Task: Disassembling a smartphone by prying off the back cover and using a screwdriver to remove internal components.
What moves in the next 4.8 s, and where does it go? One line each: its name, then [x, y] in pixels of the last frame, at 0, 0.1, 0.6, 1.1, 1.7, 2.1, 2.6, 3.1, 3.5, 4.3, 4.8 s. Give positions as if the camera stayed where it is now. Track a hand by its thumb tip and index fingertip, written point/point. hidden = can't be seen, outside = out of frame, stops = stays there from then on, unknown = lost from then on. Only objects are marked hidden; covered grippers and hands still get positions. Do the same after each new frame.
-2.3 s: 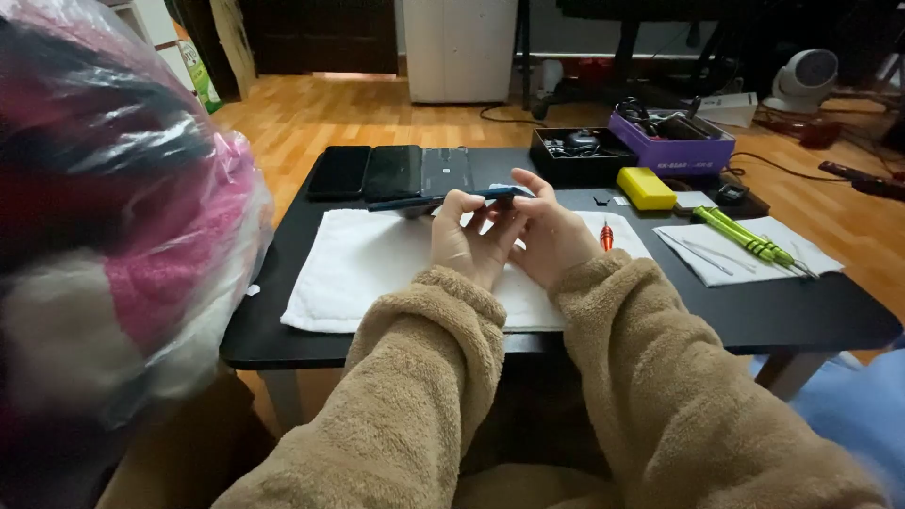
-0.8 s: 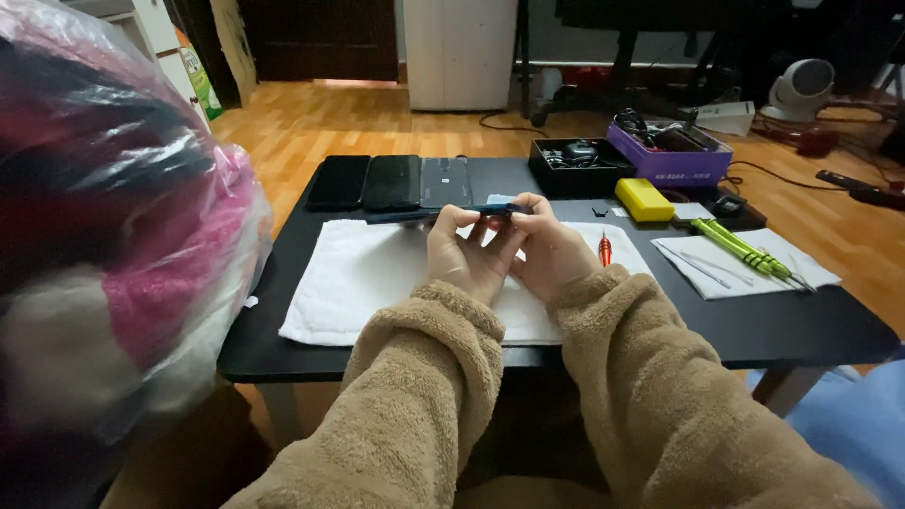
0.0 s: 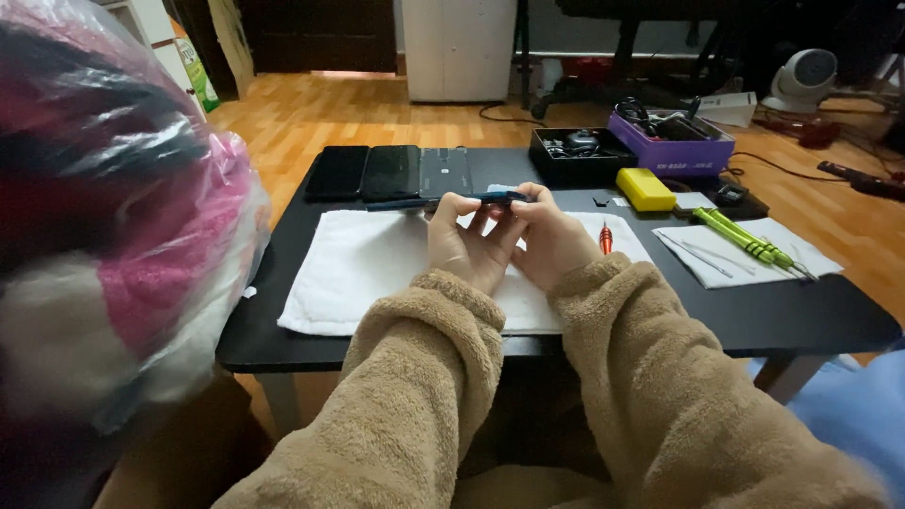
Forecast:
left hand: [482, 201]/[473, 205] [483, 203]/[473, 205] [481, 201]/[475, 197] [476, 201]/[474, 193] [489, 211]/[478, 183] [490, 208]/[478, 186] stops
right hand: [514, 203]/[519, 192] [514, 204]/[521, 193] [516, 202]/[517, 189] [513, 202]/[513, 186] [506, 211]/[515, 181] [509, 208]/[518, 181] [509, 200]/[512, 182] [507, 205]/[511, 188] [509, 202]/[510, 185] [513, 202]/[507, 176] [516, 200]/[505, 177]

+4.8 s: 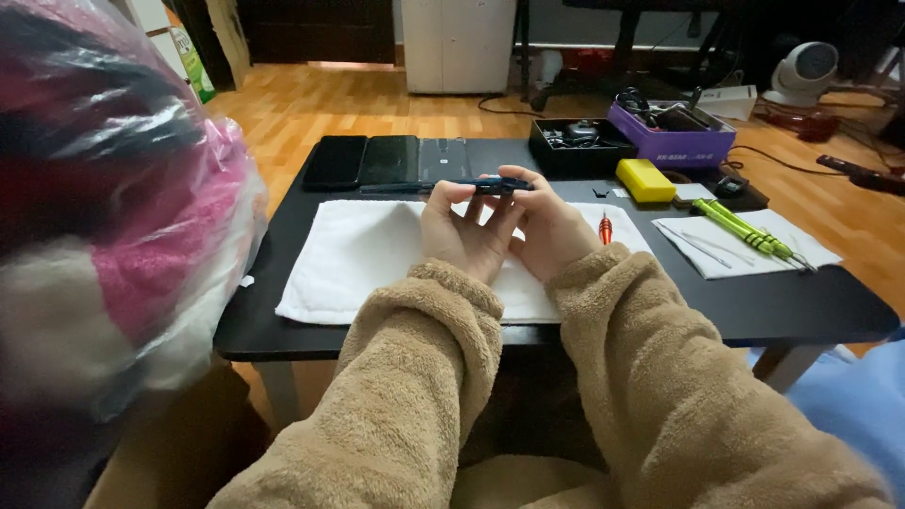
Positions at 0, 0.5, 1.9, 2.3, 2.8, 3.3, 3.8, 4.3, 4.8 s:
left hand: [478, 189]/[474, 185] [477, 182]/[470, 186] [470, 179]/[463, 187] [472, 185]/[464, 190] [470, 184]/[465, 188] [457, 174]/[457, 185] stops

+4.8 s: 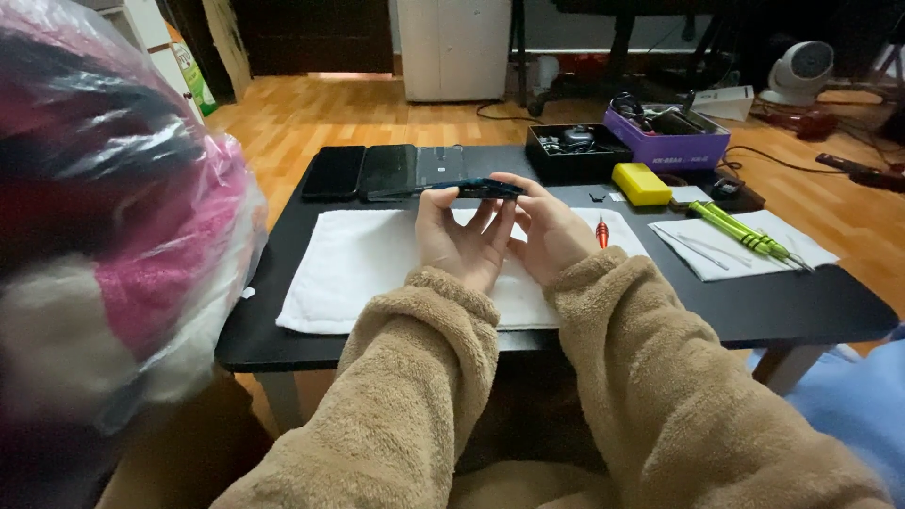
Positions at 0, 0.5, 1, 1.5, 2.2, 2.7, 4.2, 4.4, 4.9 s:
smartphone body with screen: [450, 191] [447, 192] [457, 186] [466, 190] [465, 190] [465, 186] [439, 186] [432, 172] [441, 183]
blue-edged phone back frame: [450, 185] [447, 186] [457, 179] [468, 182] [468, 182] [469, 175] [439, 181] [432, 166] [441, 176]
left hand: [456, 184]/[455, 193] [456, 183]/[455, 194] [447, 177]/[455, 189] [437, 180]/[467, 190] [434, 184]/[456, 193] [426, 178]/[463, 191] [481, 189]/[467, 187] [507, 194]/[418, 182] [506, 193]/[415, 188]
right hand: [518, 202]/[495, 172] [517, 205]/[495, 180] [514, 195]/[497, 167] [526, 191]/[513, 165] [524, 189]/[492, 168] [515, 187]/[499, 159] [519, 176]/[523, 159] [502, 183]/[504, 158] [524, 171]/[506, 177]

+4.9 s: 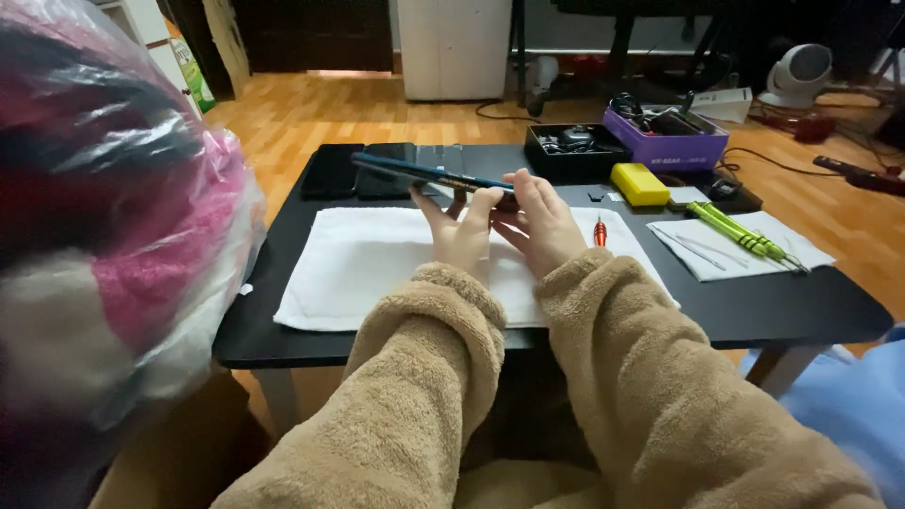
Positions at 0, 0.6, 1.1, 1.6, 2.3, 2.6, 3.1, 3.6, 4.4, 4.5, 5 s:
smartphone body with screen: [438, 181] [451, 192] [504, 188] [519, 188] [526, 191] [522, 195] [518, 195] [516, 196] [551, 187] [553, 183] [558, 183]
blue-edged phone back frame: [438, 174] [451, 184] [504, 181] [519, 178] [527, 182] [522, 181] [518, 181] [516, 182] [551, 176] stops
left hand: [503, 192]/[413, 186] [527, 173]/[415, 182] [474, 190]/[402, 205] [469, 178]/[413, 179] [453, 183]/[445, 173] [449, 185]/[458, 175] [444, 184]/[459, 174] [439, 185]/[455, 179] [488, 183]/[489, 176] [491, 183]/[491, 176] [520, 195]/[517, 186]
right hand: [521, 170]/[504, 176] [517, 169]/[513, 167] [579, 159]/[553, 186] [612, 158]/[569, 188] [606, 166]/[577, 192] [605, 166]/[579, 193] [599, 168]/[577, 193] [594, 164]/[575, 190] [583, 164]/[590, 183] [560, 174]/[571, 184] [531, 190]/[537, 191]

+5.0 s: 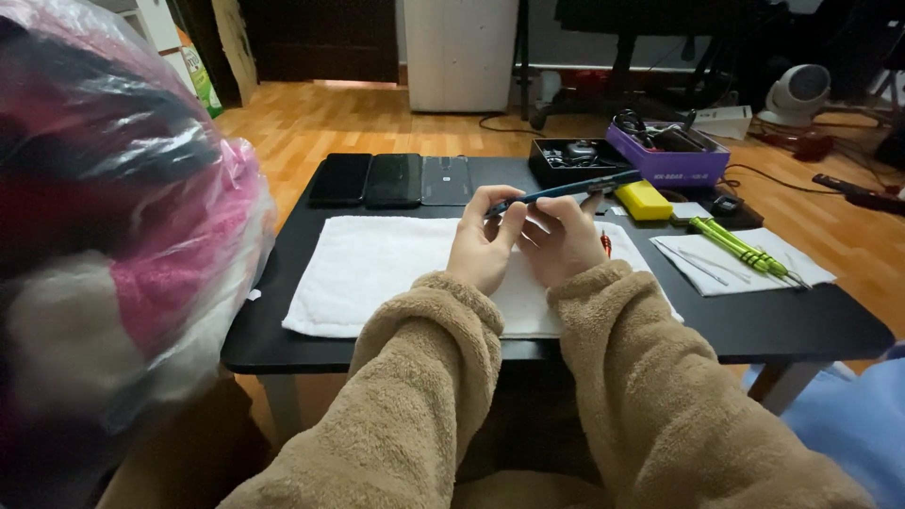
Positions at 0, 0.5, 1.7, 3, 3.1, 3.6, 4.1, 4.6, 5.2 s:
smartphone body with screen: [561, 195] [569, 192] [581, 183] [554, 192] [554, 192] [559, 197] [565, 199] stops
blue-edged phone back frame: [561, 189] [569, 188] [580, 179] [554, 187] [554, 187] [559, 193] [565, 195] stops
left hand: [525, 206]/[521, 197] [526, 205]/[527, 199] [512, 256]/[528, 226] [519, 210]/[520, 186] [519, 207]/[524, 184] [532, 210]/[536, 191] [535, 208]/[541, 198] [530, 211]/[535, 202] [527, 207]/[530, 207]
right hand: [535, 202]/[541, 203] [532, 204]/[553, 174] [512, 227]/[581, 187] [530, 201]/[511, 192] [533, 196]/[514, 192] [538, 194]/[513, 200] [542, 200]/[525, 199] [536, 205]/[520, 193] [534, 203]/[515, 197]

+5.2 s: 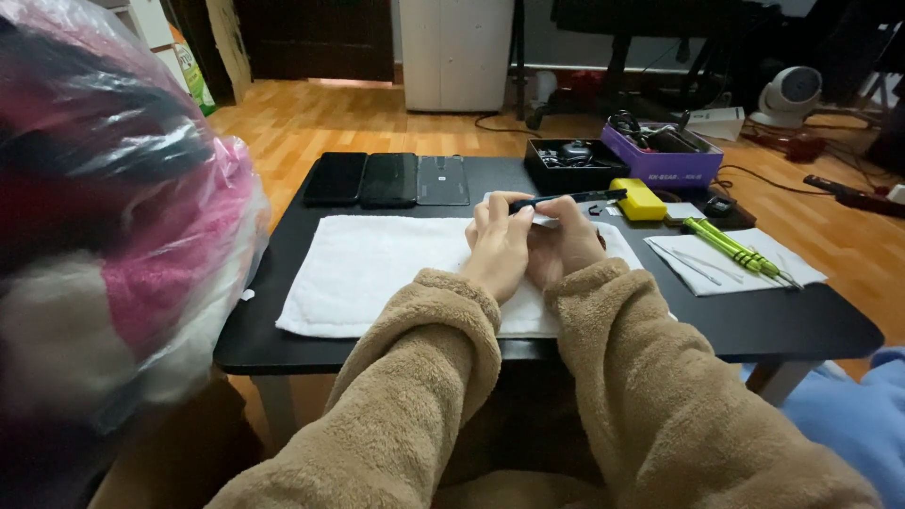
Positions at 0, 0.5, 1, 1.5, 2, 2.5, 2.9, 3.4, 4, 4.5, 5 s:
smartphone body with screen: [566, 201] [567, 199] [545, 205] [533, 208] [525, 208] [518, 208] [518, 212] [520, 216] [511, 214] [494, 234] [495, 219]
blue-edged phone back frame: [566, 197] [567, 193] [545, 198] [533, 192] [526, 187] [516, 185] [513, 183] [517, 180] [509, 182] [486, 200] [441, 199]
left hand: [527, 206]/[529, 206] [514, 204]/[524, 205] [519, 224]/[504, 193] [493, 215]/[488, 190] [481, 208]/[493, 184] [482, 211]/[493, 184] [489, 216]/[479, 178] [482, 219]/[480, 176] [459, 238]/[457, 184] [450, 196]/[440, 219] [409, 190]/[427, 194]
right hand: [533, 202]/[513, 196] [531, 209]/[519, 201] [540, 206]/[534, 205] [543, 204]/[526, 193] [540, 206]/[545, 191] [534, 205]/[537, 193] [528, 211]/[530, 187] [532, 210]/[536, 186] [519, 210]/[534, 168] [524, 228]/[513, 215] [507, 232]/[504, 193]

